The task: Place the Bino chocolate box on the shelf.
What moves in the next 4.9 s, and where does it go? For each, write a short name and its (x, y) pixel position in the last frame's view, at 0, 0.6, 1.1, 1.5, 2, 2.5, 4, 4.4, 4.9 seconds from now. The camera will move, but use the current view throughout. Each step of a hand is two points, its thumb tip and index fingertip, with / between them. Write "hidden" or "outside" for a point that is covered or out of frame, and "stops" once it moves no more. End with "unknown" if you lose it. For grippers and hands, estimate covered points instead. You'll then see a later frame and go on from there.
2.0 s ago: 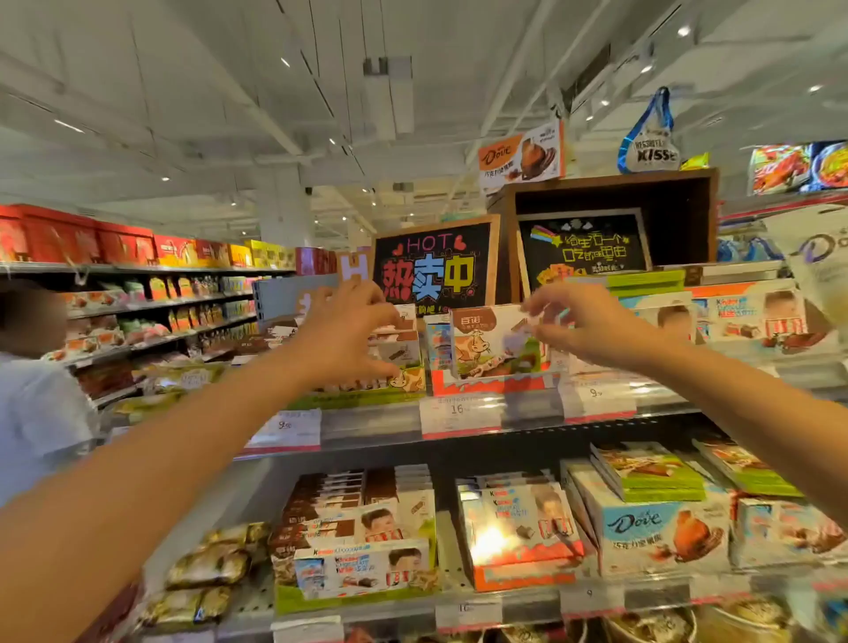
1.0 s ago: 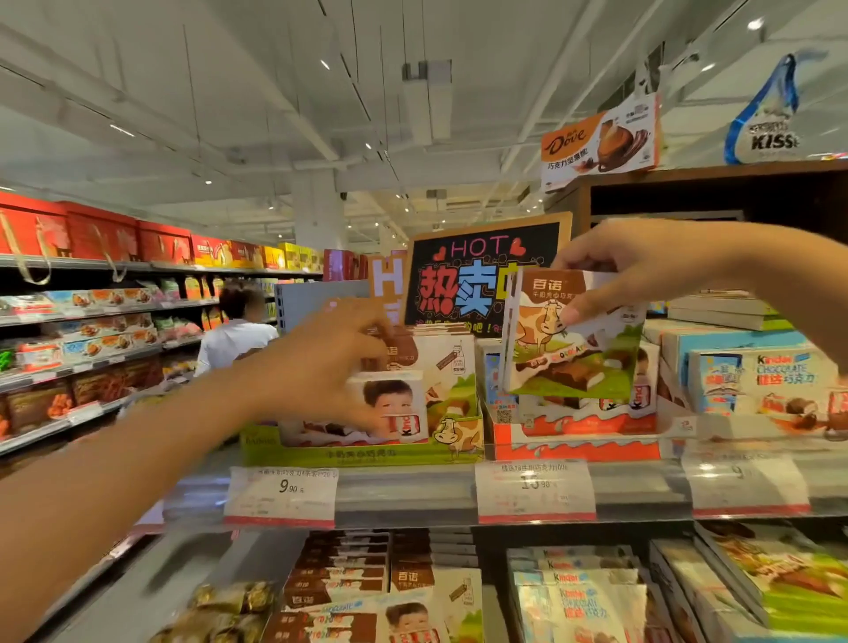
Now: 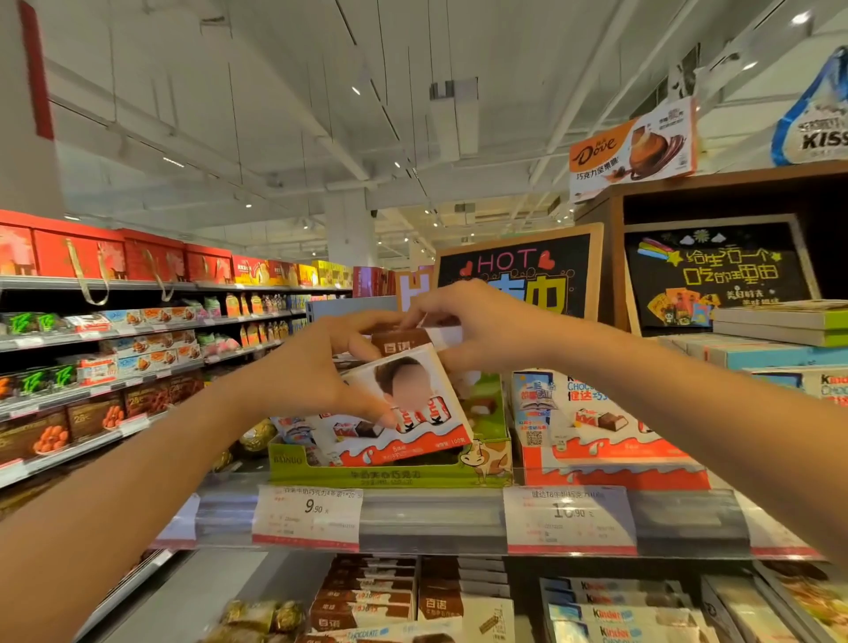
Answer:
green and white Bino chocolate box: (444, 365) (444, 394) (445, 419) stops
white and red Kinder chocolate box: (384, 412) (379, 414) (516, 363) (622, 385) (611, 418) (613, 417) (613, 417) (613, 417) hidden
white and red Kinder chocolate box: hidden hidden hidden hidden hidden hidden (487, 276) (646, 299) (615, 396)
left hand: (402, 418)/(408, 391) (415, 409)/(414, 385) (428, 405)/(400, 388) (440, 416)/(458, 353) (444, 403)/(455, 358) (420, 415)/(427, 382) (436, 402)/(457, 346) (513, 326)/(493, 312) (495, 411)/(529, 360)
right hand: (405, 360)/(397, 336) (382, 383)/(370, 339) (544, 323)/(534, 314) (655, 351)/(642, 344) (641, 388)/(629, 377) (492, 351)/(476, 348) (520, 241)/(525, 251) (693, 258)/(691, 272) (653, 352)/(660, 361)

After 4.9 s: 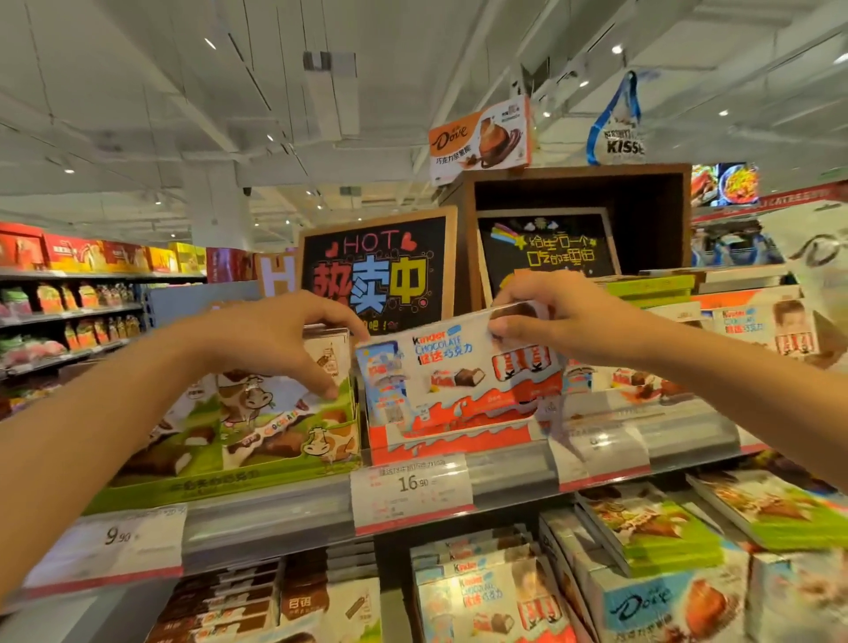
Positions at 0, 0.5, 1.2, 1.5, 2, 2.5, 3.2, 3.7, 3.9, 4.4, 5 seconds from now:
white and red Kinder chocolate box: (458, 367) (452, 380) (464, 386) stops
stack of green Bino chocolate boxes: (643, 289) (643, 289) (643, 289) (643, 289) (643, 289) (628, 279) (608, 287) (607, 287) (605, 285) (603, 281) (477, 241)
stack of green Bino chocolate boxes: (735, 277) (735, 277) (735, 277) (735, 277) (735, 277) (737, 276) (721, 279) (718, 276) (724, 277) (751, 254) (718, 204)
left hand: (346, 394)/(379, 339) (348, 395)/(379, 341) (434, 322)/(436, 308) (570, 290)/(540, 285) (692, 295)/(585, 268) (659, 303)/(581, 254) (608, 271)/(564, 284) (615, 268)/(554, 273) (612, 266)/(554, 270) (588, 274)/(566, 275) (470, 190)/(454, 203)
right hand: (484, 323)/(489, 331) (484, 329)/(477, 339) (553, 268)/(536, 248) (662, 229)/(647, 229) (697, 247)/(701, 250) (707, 276)/(694, 269) (688, 275)/(696, 268) (693, 281)/(685, 262) (704, 281)/(689, 258) (726, 274)/(699, 273) (655, 210)/(645, 212)

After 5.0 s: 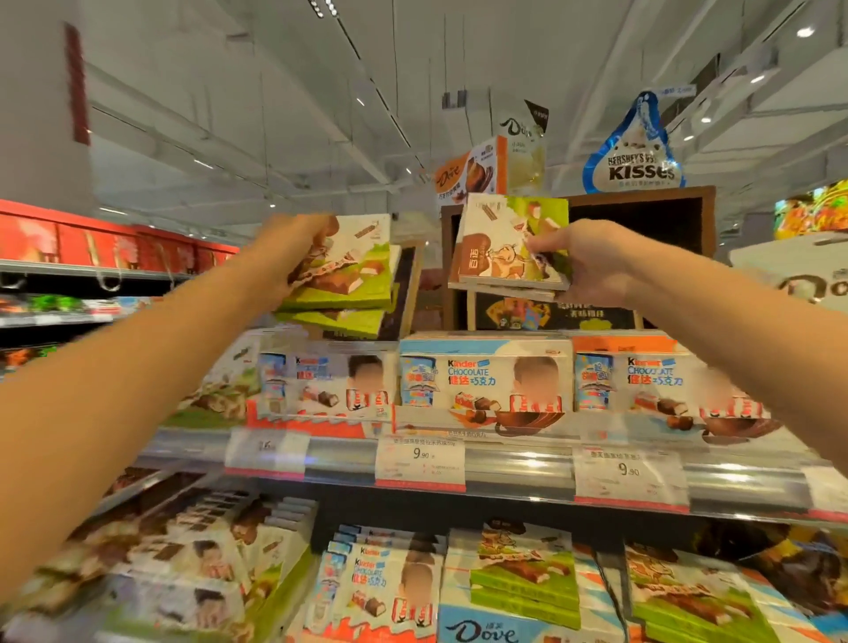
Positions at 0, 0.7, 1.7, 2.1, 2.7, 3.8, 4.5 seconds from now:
stack of green Bino chocolate boxes: (338, 272) (45, 373) (35, 388) (36, 390) (105, 355) (201, 310) (189, 333)
stack of green Bino chocolate boxes: (510, 245) (145, 278) (41, 359) (25, 362) outside outside (62, 365)
left hand: (338, 232)/(334, 242) (117, 304)/(117, 332) (86, 329)/(142, 335) (90, 333)/(122, 356) (136, 282)/(139, 308) (132, 332)/(167, 298) (120, 368)/(126, 337)
right hand: (524, 247)/(520, 248) (234, 290)/(239, 224) (133, 384)/(156, 330) (147, 332)/(166, 340) (90, 333)/(124, 282) (193, 300)/(196, 279) (184, 323)/(176, 306)

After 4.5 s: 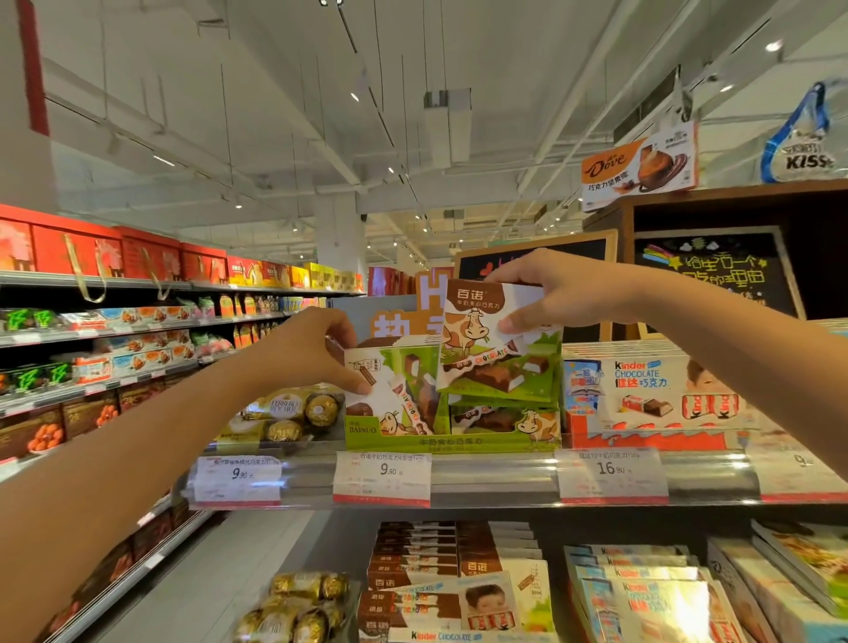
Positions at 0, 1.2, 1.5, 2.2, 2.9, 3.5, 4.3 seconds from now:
stack of green Bino chocolate boxes: (501, 341) (493, 337) (499, 350) (486, 319) (524, 257) (504, 298) (483, 331)
stack of green Bino chocolate boxes: (391, 388) (383, 357) (396, 371) (396, 378) (395, 396) stops
left hand: (373, 389)/(359, 350) (380, 323)/(404, 307) (404, 337)/(428, 316) (414, 336)/(430, 318) (460, 393)/(473, 317) (467, 376)/(464, 357) (472, 363)/(480, 283)
right hand: (493, 328)/(470, 309) (494, 324)/(474, 296) (488, 335)/(465, 301) (490, 307)/(475, 271) (536, 240)/(543, 212) (509, 286)/(501, 249) (483, 326)/(453, 307)

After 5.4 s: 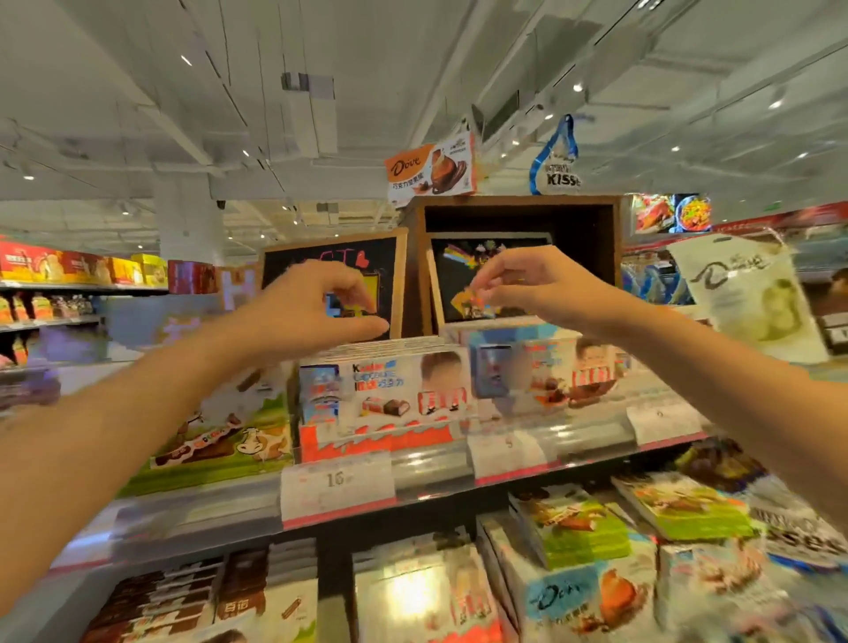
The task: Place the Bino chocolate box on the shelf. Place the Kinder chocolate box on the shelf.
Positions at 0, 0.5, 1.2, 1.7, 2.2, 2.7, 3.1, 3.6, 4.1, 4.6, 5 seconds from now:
white and red Kinder chocolate box: (546, 367) (546, 367) (552, 354) (533, 283) (401, 398) (331, 450) (325, 452) (337, 426) (380, 364) (406, 249) (394, 320)
white and red Kinder chocolate box: hidden (687, 349) (680, 340) (679, 277) (582, 276) (444, 244) (388, 280) (383, 351) (388, 351) stops
left hand: (391, 323)/(380, 314) (564, 358)/(534, 339) (539, 342)/(530, 326) (524, 268)/(518, 263) (390, 384)/(385, 381) (323, 430)/(312, 423) (320, 428)/(315, 424) (330, 405)/(328, 403) (336, 388)/(331, 353) (339, 404)/(349, 350) (338, 403)/(350, 351)
right hand: (475, 296)/(467, 292) (616, 324)/(612, 322) (633, 334)/(618, 317) (651, 241)/(656, 238) (539, 229)/(533, 223) (412, 195)/(419, 191) (356, 245)/(362, 231) (345, 335)/(371, 360) (373, 336)/(394, 337) (431, 237)/(443, 244) (414, 315)/(394, 293)

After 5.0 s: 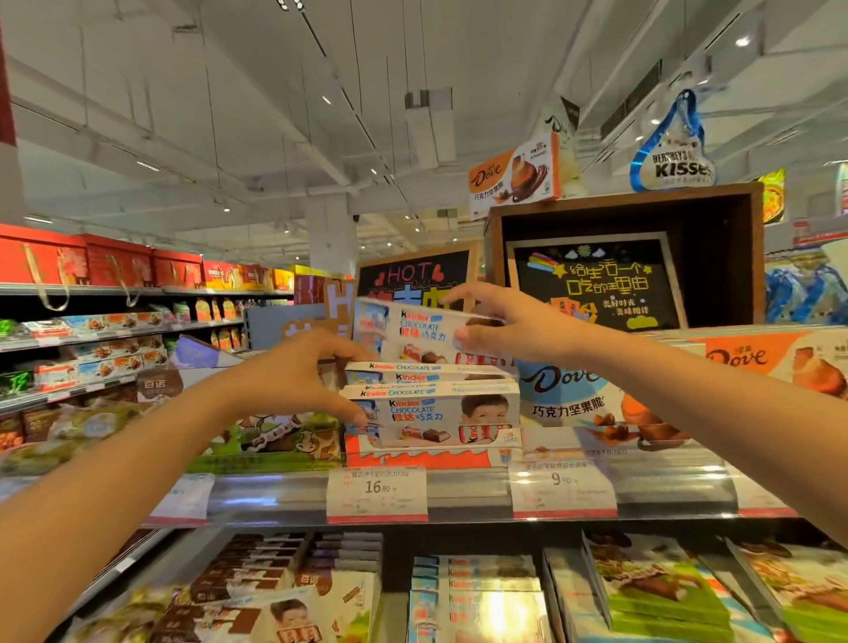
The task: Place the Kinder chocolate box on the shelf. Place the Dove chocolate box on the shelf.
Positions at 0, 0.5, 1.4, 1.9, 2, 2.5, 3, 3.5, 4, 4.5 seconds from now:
blue and white Dove chocolate box: (612, 398) (612, 398) (612, 398) (612, 398) (612, 398) (604, 387) (609, 370) (614, 257) (600, 247) (572, 263)
orange and white Dove chocolate box: (782, 375) (782, 375) (782, 375) (782, 375) (782, 375) (783, 377) (789, 354) (830, 300) (672, 357) (633, 377)
left hand: (373, 417)/(387, 369) (374, 419)/(393, 372) (552, 361)/(543, 336) (605, 376)/(586, 350) (596, 380)/(579, 351) (599, 366)/(570, 359) (604, 342)/(565, 337) (590, 240)/(559, 233) (569, 225)/(536, 218) (541, 237)/(509, 229)
right hand: (453, 336)/(438, 313) (460, 345)/(428, 329) (682, 293)/(661, 285) (738, 350)/(728, 338) (741, 360)/(729, 341) (731, 365)/(735, 345) (742, 334)/(741, 313) (763, 284)/(756, 258) (626, 326)/(606, 291) (580, 361)/(573, 321)

